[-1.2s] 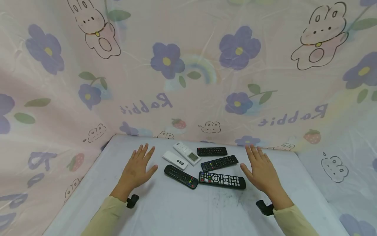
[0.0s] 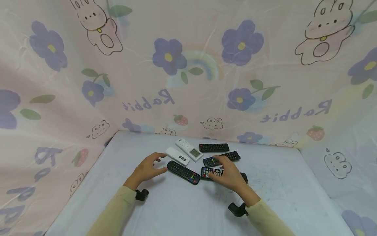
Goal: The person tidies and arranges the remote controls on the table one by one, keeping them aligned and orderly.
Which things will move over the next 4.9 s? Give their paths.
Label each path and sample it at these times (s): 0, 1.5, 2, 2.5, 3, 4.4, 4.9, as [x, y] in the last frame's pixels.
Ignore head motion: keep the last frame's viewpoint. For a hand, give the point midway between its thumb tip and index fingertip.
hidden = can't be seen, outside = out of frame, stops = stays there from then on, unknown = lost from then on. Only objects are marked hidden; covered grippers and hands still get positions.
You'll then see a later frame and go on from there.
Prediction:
black remote with rounded ends: [183, 172] [184, 173] [183, 172] [183, 172] [182, 171] [182, 175] [177, 176]
left hand: [167, 163] [171, 167] [171, 167] [171, 166] [169, 169] [171, 184] [169, 189]
right hand: [212, 167] [196, 179] [195, 179] [195, 180] [194, 177] [197, 168] [191, 168]

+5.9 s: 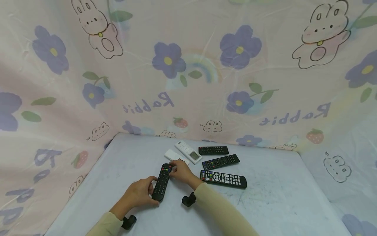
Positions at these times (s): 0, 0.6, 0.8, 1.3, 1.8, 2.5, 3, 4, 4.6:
left hand: [160, 194] [159, 195] [159, 194] [158, 183] [161, 164] [165, 157] [168, 157] stops
right hand: [171, 170] [169, 171] [169, 171] [173, 171] [184, 168] [187, 166] stops

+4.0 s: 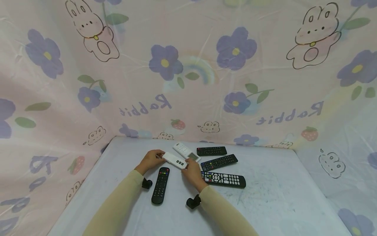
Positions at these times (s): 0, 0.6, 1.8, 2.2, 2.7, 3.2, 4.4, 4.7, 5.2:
slim white remote with dark buttons: [175, 161] [175, 159] [175, 163] [175, 164] [175, 166] [175, 169] [172, 183] stops
left hand: [166, 158] [166, 157] [164, 167] [165, 168] [166, 172] [168, 176] [170, 191] stops
right hand: [185, 167] [186, 165] [189, 164] [190, 163] [189, 161] [187, 163] [178, 173] stops

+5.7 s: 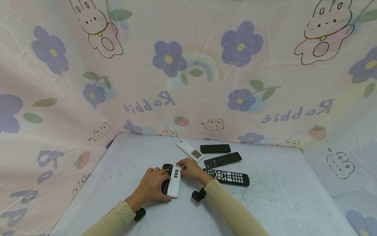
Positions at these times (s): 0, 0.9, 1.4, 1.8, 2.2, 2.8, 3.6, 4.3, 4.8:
left hand: [172, 191] [175, 159] [177, 150] [180, 144] [180, 144] [181, 145] [181, 146] [181, 147] [179, 152]
right hand: [180, 169] [196, 158] [200, 157] [201, 158] [200, 158] [200, 158] [201, 158] [203, 158] [206, 158]

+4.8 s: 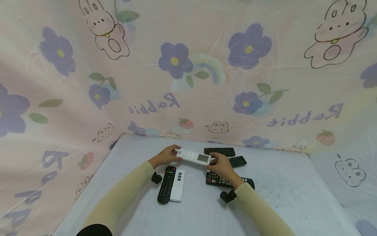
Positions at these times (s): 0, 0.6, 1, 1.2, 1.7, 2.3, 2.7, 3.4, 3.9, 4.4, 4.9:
white remote with display screen: [194, 157] [196, 157] [196, 158] [195, 158] [196, 160] [196, 167] [195, 174] [192, 182] [190, 185] stops
left hand: [183, 155] [181, 159] [181, 160] [181, 159] [183, 165] [189, 176] [187, 184] [188, 193] [188, 195] stops
right hand: [210, 161] [214, 160] [214, 159] [213, 158] [212, 157] [209, 158] [207, 163] [200, 168] [197, 172] stops

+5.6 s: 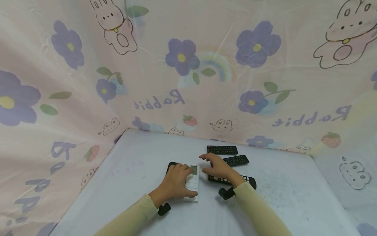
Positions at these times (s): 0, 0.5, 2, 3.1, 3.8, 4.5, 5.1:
long black remote with white buttons: [226, 180] [226, 180] [231, 178] [228, 173] [219, 175] [211, 181] [209, 185]
left hand: [197, 184] [209, 175] [213, 177] [210, 164] [205, 158] [205, 161] [204, 165]
right hand: [203, 165] [223, 169] [248, 184] [246, 183] [230, 192] [218, 200] [214, 204]

